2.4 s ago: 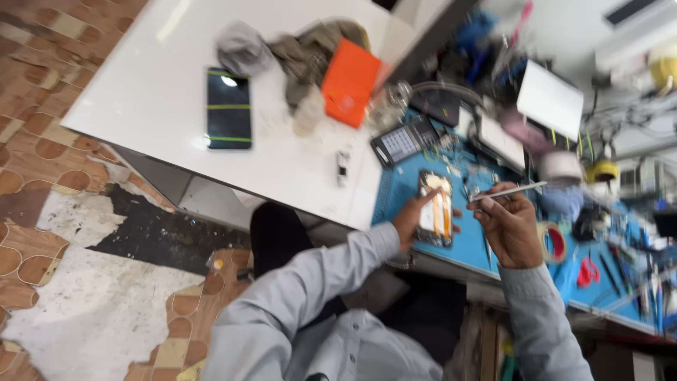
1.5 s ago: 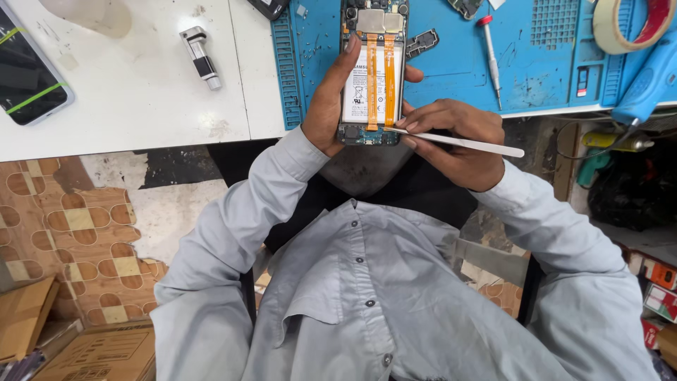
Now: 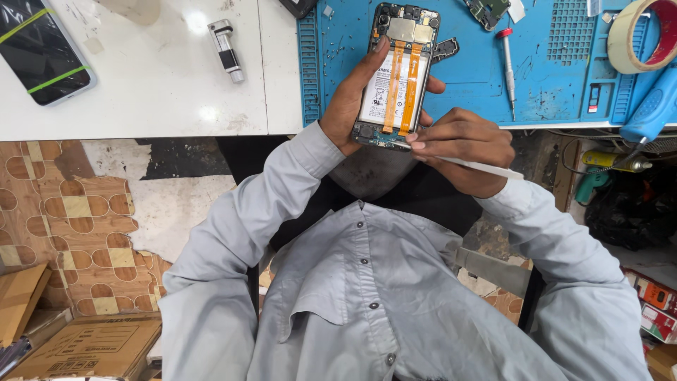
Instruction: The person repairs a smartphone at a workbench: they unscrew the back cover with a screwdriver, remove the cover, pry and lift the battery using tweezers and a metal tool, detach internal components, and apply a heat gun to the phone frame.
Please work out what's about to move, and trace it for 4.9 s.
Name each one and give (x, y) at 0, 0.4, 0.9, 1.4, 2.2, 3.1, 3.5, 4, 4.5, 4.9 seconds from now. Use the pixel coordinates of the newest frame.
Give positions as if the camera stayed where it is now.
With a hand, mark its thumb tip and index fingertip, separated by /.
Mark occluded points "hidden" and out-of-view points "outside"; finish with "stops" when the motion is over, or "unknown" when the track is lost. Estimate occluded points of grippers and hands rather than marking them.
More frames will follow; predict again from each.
opened smartphone body: (396, 76) (397, 77) (398, 77) (398, 78) (398, 77) (399, 78) (400, 77) (397, 71) (397, 60) (418, 74)
metal tweezers: (461, 162) (467, 151) (469, 148) (470, 150) (463, 157) (459, 162) (461, 160) (514, 74) (458, 80) (458, 80)
left hand: (375, 40)/(426, 55) (375, 40)/(426, 54) (378, 43)/(426, 58) (379, 44)/(427, 57) (377, 44)/(426, 56) (381, 44)/(428, 60) (382, 46)/(429, 61) (350, 36)/(426, 40) (360, 40)/(423, 35) (400, 82)/(421, 49)
right hand: (412, 156)/(418, 144) (420, 144)/(429, 130) (419, 144)/(427, 129) (417, 148)/(424, 132) (413, 152)/(420, 137) (413, 150)/(421, 137) (412, 147)/(421, 134) (476, 75)/(483, 106) (457, 84)/(480, 93) (426, 139)/(444, 74)

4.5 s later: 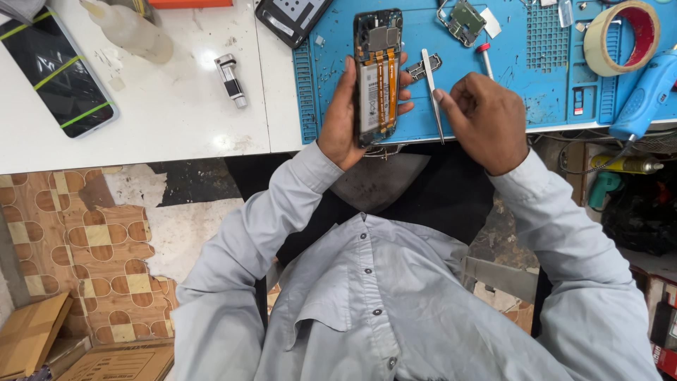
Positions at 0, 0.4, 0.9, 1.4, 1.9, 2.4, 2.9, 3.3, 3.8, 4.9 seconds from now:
opened smartphone body: (378, 77) (398, 88) (434, 84) (392, 116) (380, 105) (389, 113) (416, 137) (424, 145) (429, 144) (437, 142)
metal tweezers: (433, 95) (433, 95) (433, 95) (433, 95) (433, 95) (441, 84) (517, 65) (591, 109) (572, 131) (572, 120)
copper-backed phone display panel: hidden hidden (433, 83) (392, 116) (380, 105) (389, 113) (415, 139) (425, 148) (429, 151) (432, 156)
left hand: (343, 63)/(400, 54) (380, 96)/(400, 67) (378, 98)/(403, 67) (308, 104)/(424, 72) (310, 69)/(413, 76) (326, 76)/(423, 87) (364, 108)/(445, 117) (379, 124)/(451, 125) (389, 137)/(458, 127) (404, 140)/(459, 141)
right hand: (437, 95)/(459, 102) (409, 145)/(422, 87) (478, 117)/(424, 115) (445, 127)/(392, 128) (450, 107)/(467, 106) (444, 105)/(451, 102) (500, 86)/(498, 72) (535, 106)/(572, 102) (516, 121)/(561, 123) (519, 122)/(507, 119)

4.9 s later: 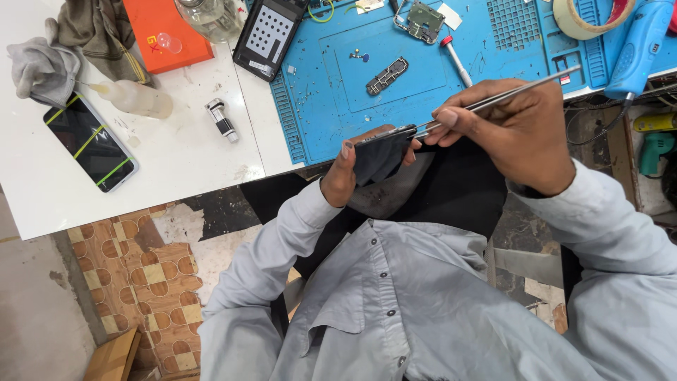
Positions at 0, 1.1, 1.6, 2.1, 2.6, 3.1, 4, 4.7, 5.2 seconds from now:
opened smartphone body: (383, 143) (391, 151) (386, 148) (372, 133) (353, 108) (347, 117) (359, 138) (327, 139) (325, 124)
metal tweezers: (495, 99) (482, 116) (471, 118) (450, 95) (422, 51) (406, 87) (404, 149) (289, 207) (250, 268)
copper-backed phone display panel: (381, 157) (389, 162) (385, 158) (369, 145) (355, 116) (354, 125) (367, 149) hidden hidden
left hand: (342, 147)/(412, 137) (341, 164)/(415, 149) (337, 155)/(411, 147) (324, 139)/(396, 137) (309, 123)/(368, 112) (312, 138)/(364, 109) (341, 170)/(370, 121) (308, 163)/(359, 118) (301, 138)/(343, 126)
right hand: (447, 111)/(441, 109) (441, 135)/(434, 133) (436, 141)/(428, 136) (426, 120)/(418, 115) (405, 88)/(396, 82) (397, 119)/(391, 105) (394, 170)/(381, 153) (323, 172)/(310, 156) (298, 196)/(289, 185)

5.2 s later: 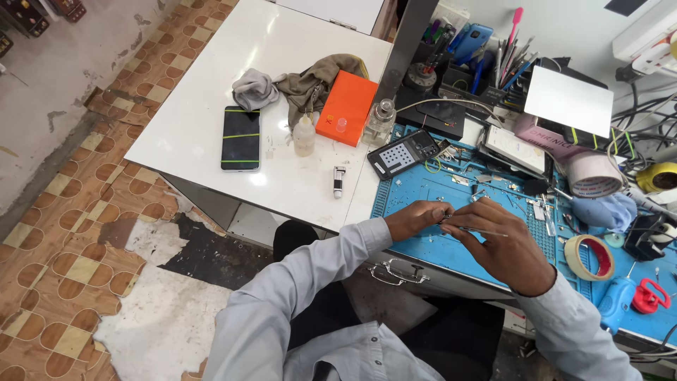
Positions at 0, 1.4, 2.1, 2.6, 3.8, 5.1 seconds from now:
opened smartphone body: (445, 215) (436, 207) (421, 191) (421, 190) (423, 186) (419, 196)
metal tweezers: (476, 230) (471, 203) (466, 259) (454, 284) (560, 269) hidden
copper-backed phone display panel: hidden hidden (431, 234) (433, 252) (549, 237) (537, 249)
left hand: (440, 211)/(444, 226) (433, 196)/(451, 213) (403, 161)/(439, 189) (401, 159)/(438, 189) (396, 151)/(438, 172) (386, 154)/(438, 178)
right hand: (448, 232)/(446, 223) (449, 211)/(455, 202) (450, 255)/(450, 238) (460, 276)/(447, 258) (563, 264)/(563, 252) (548, 266)/(554, 258)

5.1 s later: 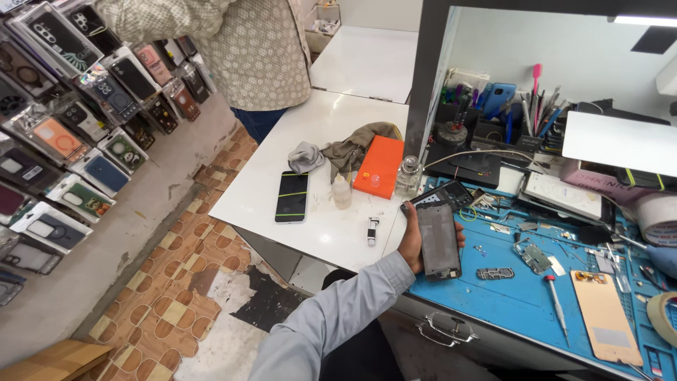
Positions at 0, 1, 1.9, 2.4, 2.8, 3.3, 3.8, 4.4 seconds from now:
opened smartphone body: (438, 240) (452, 241) (439, 246) (411, 251) (390, 247) (408, 257) (454, 271) hidden
white smartphone: hidden hidden (329, 71) (329, 71) (333, 81) (397, 145) (490, 243) (484, 271)
left hand: (402, 203)/(456, 223) (423, 212)/(458, 218) (451, 231)/(440, 205) (421, 226)/(415, 206) (407, 218)/(400, 209) (420, 226)/(413, 204) (453, 251)/(443, 222) (468, 224)/(481, 219)
right hand: (607, 323)/(617, 315) (551, 293)/(570, 310) (488, 245)/(492, 249) (324, 86)/(335, 95) (303, 72)/(310, 74) (366, 118)/(354, 120) (492, 198)/(465, 207) (481, 236)/(470, 253)

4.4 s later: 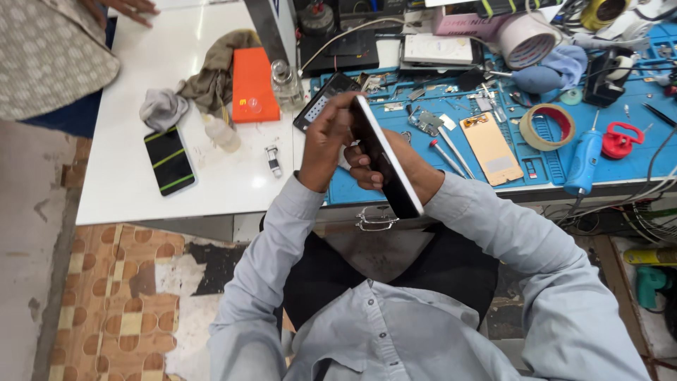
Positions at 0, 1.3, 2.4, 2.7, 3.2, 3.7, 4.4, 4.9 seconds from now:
white smartphone: (385, 156) (400, 192) (408, 197) (406, 197) (407, 201) (409, 203) (410, 195) (408, 190)
left hand: (344, 117)/(357, 105) (370, 145)/(389, 138) (384, 162)/(393, 151) (384, 159)/(393, 151) (386, 165)/(395, 155) (387, 169)/(395, 159) (390, 164)/(393, 147) (380, 151)/(387, 137)
right hand: (360, 124)/(355, 147) (418, 169)/(375, 192) (427, 167)/(382, 195) (427, 167)/(383, 193) (428, 167)/(382, 186) (428, 171)/(386, 188) (424, 179)/(393, 188) (408, 185)/(404, 173)

